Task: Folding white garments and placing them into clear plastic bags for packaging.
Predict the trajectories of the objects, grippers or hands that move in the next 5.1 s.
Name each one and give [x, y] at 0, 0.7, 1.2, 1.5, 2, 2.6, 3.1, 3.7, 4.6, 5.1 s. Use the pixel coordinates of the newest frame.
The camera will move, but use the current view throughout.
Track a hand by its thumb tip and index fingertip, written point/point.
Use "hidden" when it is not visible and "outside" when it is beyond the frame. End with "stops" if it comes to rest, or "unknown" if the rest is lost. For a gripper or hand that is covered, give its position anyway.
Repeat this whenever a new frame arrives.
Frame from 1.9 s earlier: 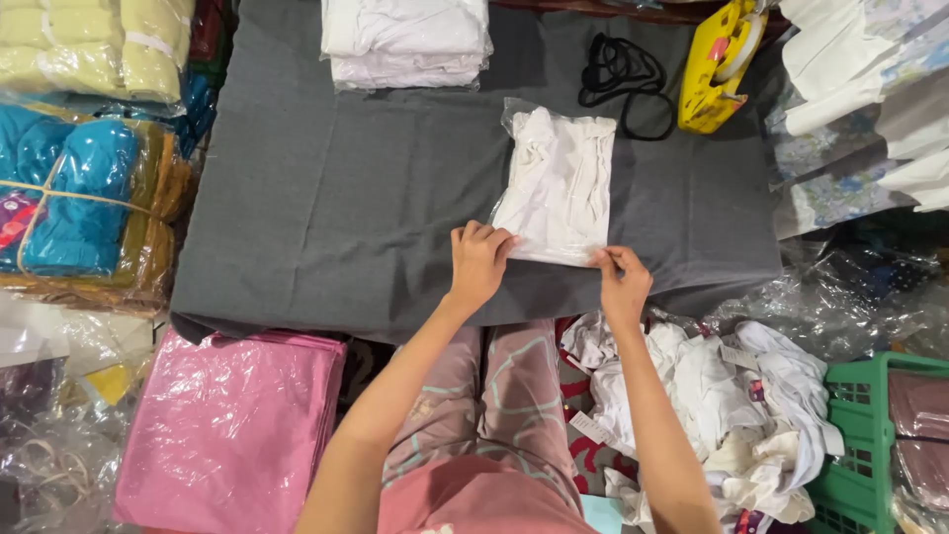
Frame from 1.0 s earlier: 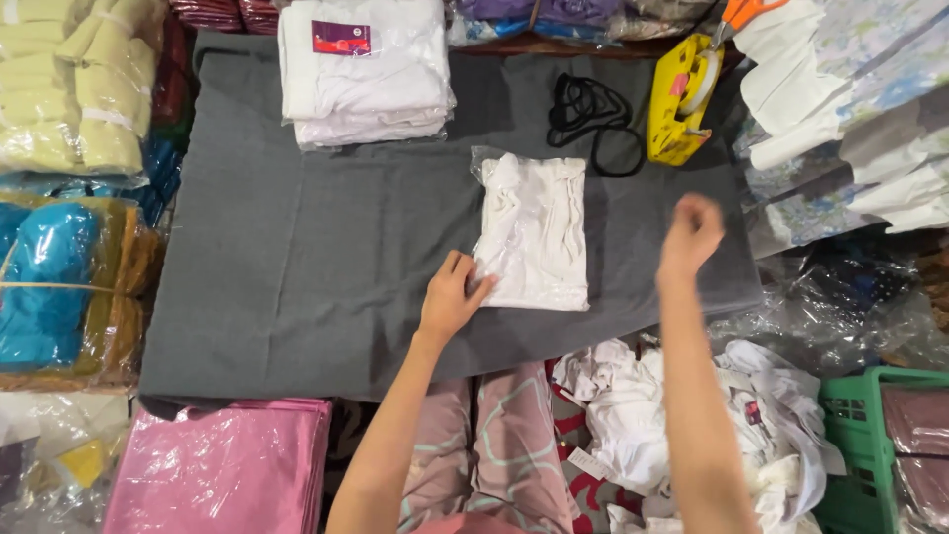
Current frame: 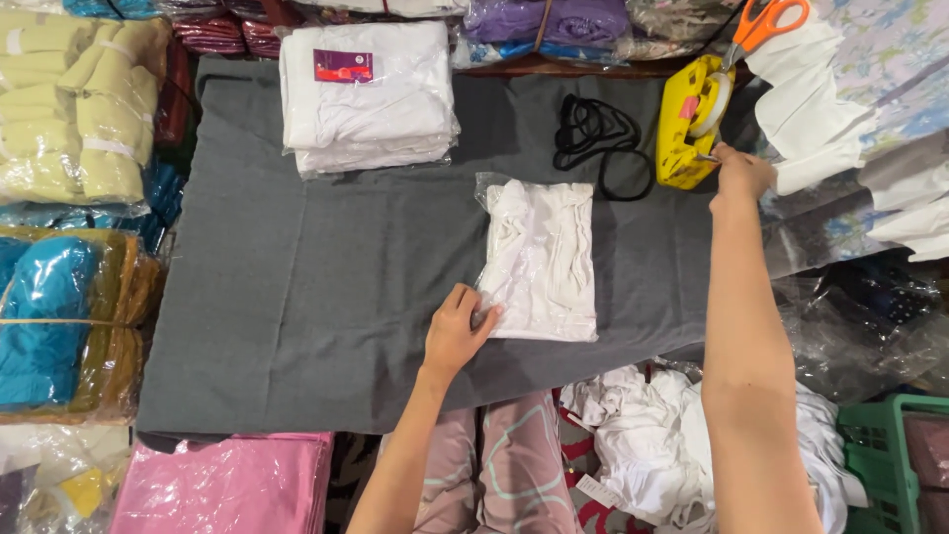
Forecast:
left hand: [498, 308]/[475, 315] [498, 310]/[473, 317] [497, 310]/[474, 317] [496, 308]/[474, 315] [498, 301]/[476, 308] [498, 302]/[476, 308] [499, 302]/[478, 308] [522, 314]/[508, 298] [573, 358]/[578, 319] [583, 367]/[583, 319]
right hand: [718, 141]/[724, 151] [705, 161]/[709, 165] [707, 167]/[712, 168] [669, 193]/[674, 185] [530, 300]/[552, 262] [509, 296]/[540, 284] [514, 316]/[540, 310] [580, 313]/[590, 318] [703, 148]/[703, 149] [709, 148]/[731, 162]

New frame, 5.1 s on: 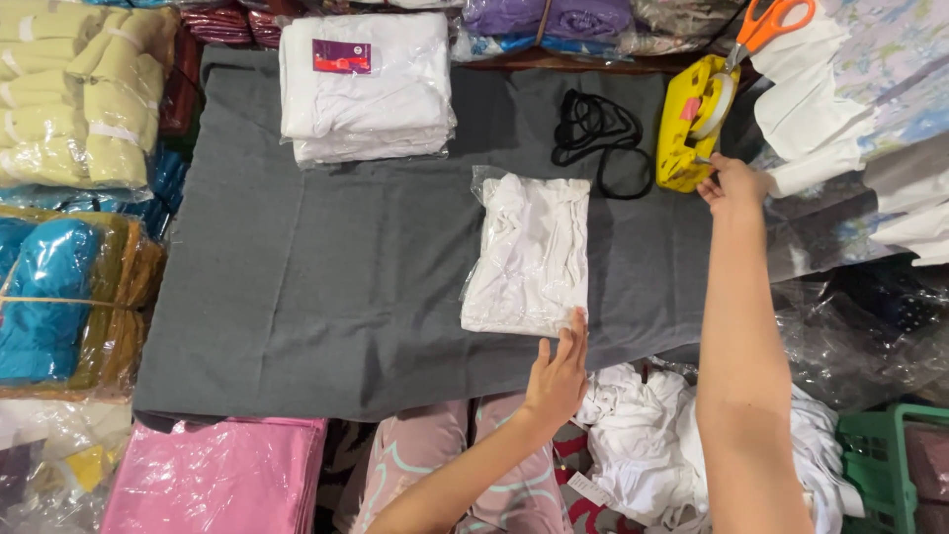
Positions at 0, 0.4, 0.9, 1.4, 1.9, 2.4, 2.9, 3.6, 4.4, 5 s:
white garment in clear plastic bag: [529, 255] [529, 256] [532, 255] [535, 255] [533, 254] [535, 253] [533, 246] [529, 232] [466, 280] [470, 281]
left hand: [582, 372]/[583, 324] [582, 377]/[583, 325] [585, 378]/[584, 324] [585, 380]/[585, 323] [588, 373]/[585, 336] [560, 392]/[568, 383] [563, 400]/[576, 390] [557, 280]/[555, 279] [431, 267]/[421, 233] [453, 273]/[439, 239]
right hand: [716, 154]/[738, 169] [702, 175]/[707, 177] [708, 170]/[709, 176] [710, 180]/[707, 184] [578, 314]/[593, 285] [561, 318]/[593, 306] [560, 318]/[596, 320] [595, 404]/[605, 399] [527, 337]/[527, 321] [461, 269]/[478, 234]

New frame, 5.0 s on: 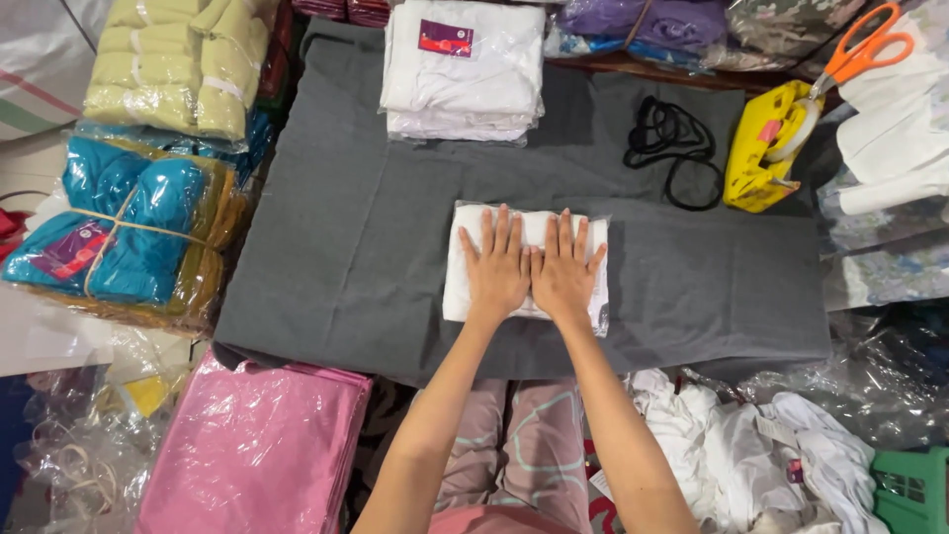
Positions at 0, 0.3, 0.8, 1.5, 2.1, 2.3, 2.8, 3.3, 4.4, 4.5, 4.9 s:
white garment in clear plastic bag: [526, 267] [529, 264] [536, 260] [456, 25] [458, 50] stops
white long pants: hidden hidden hidden hidden hidden hidden outside outside [587, 443] [541, 435] [631, 519]
left hand: [528, 250]/[518, 217] [529, 250]/[522, 220] [479, 274]/[457, 270] [372, 14]/outside [424, 144]/[404, 107] [482, 222]/[474, 190] [656, 436]/[668, 435] [646, 468]/[652, 468] [496, 431]/[492, 415] [461, 423]/[458, 406] [402, 389]/[400, 366]
right hand: [534, 248]/[553, 219] [535, 248]/[555, 220] [575, 281]/[606, 289] [510, 47]/[546, 26] [570, 209]/[601, 184] [628, 336]/[654, 320] [631, 506]/[654, 518] outside [757, 511]/[719, 466] [778, 502]/[761, 473] [789, 523]/[773, 516]

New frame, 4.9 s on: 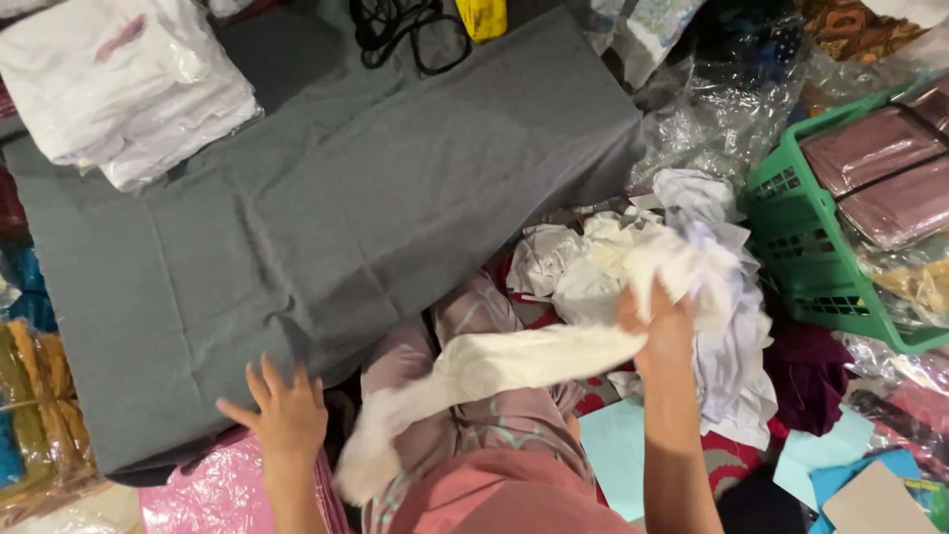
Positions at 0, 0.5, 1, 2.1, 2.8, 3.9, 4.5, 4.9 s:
white long pants: [541, 356] [393, 364] [421, 397] [414, 400] [360, 433] [356, 375] [328, 317] [309, 276]
left hand: [315, 386]/[300, 370] [366, 385]/[398, 356] [379, 520]/[404, 458] [300, 474]/[280, 457] outside [8, 496]/outside unknown
right hand: [659, 272]/[643, 276] [447, 467]/[447, 463] [441, 345]/[442, 306] [524, 317]/[522, 298] [580, 290]/[575, 268] [692, 291]/[692, 272] unknown

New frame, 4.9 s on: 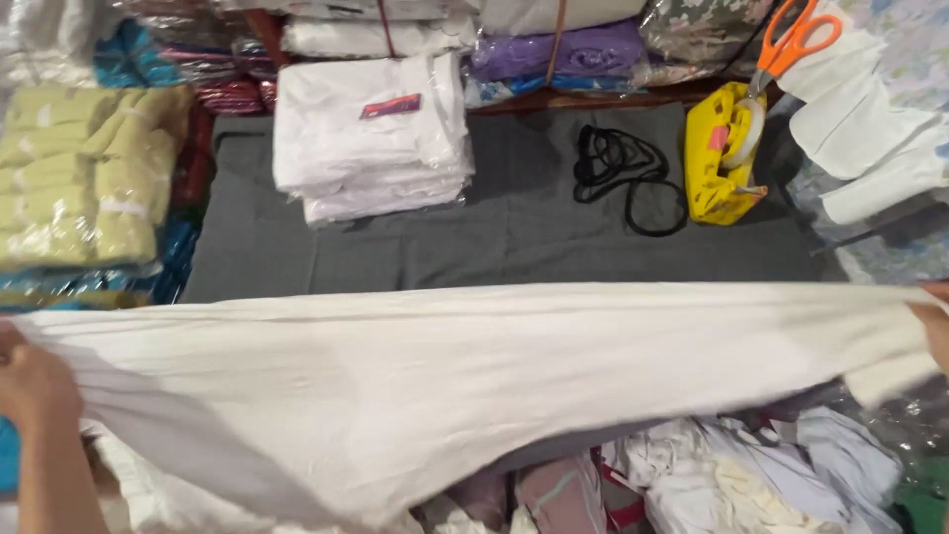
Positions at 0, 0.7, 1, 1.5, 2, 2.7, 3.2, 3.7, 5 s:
white long pants: [430, 378] [466, 362] [460, 356] [458, 364] [455, 343] [433, 393] [466, 375] [469, 355] hidden
left hand: [15, 316]/[26, 295] [151, 310]/[147, 299] [115, 425]/[102, 431] [161, 497]/[166, 502] [242, 508]/[230, 510] outside outside [83, 309]/[67, 334] unknown
right hand: [911, 299]/[919, 276] [884, 287]/[882, 270] [758, 421]/[767, 415] outside/[471, 530] outside/[512, 515] [674, 529]/[652, 476] [914, 472]/[911, 434] [926, 342]/outside unknown

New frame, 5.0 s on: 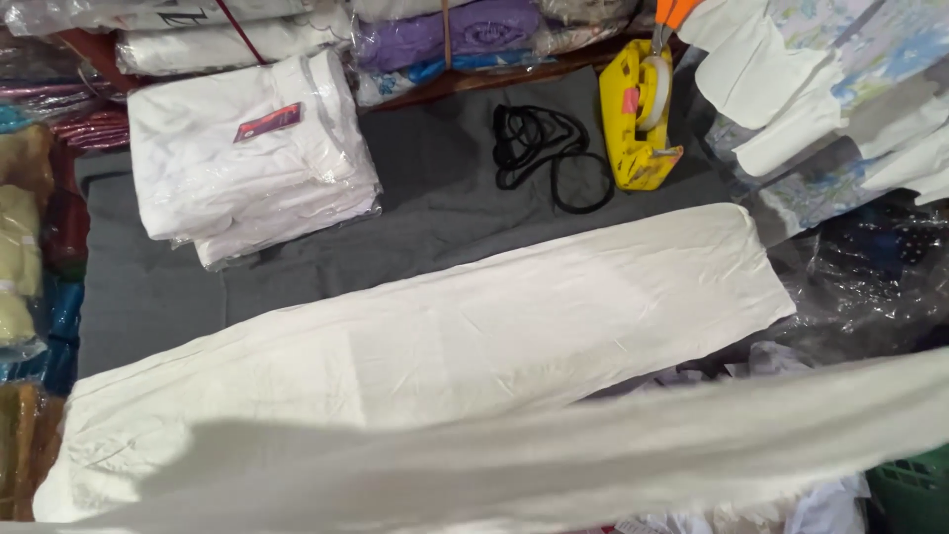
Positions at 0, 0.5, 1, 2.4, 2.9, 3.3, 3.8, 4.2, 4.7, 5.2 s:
white long pants: hidden [420, 388] [429, 370] [426, 384] [427, 385] [426, 380] [416, 390] [409, 379] [411, 363] [419, 377]

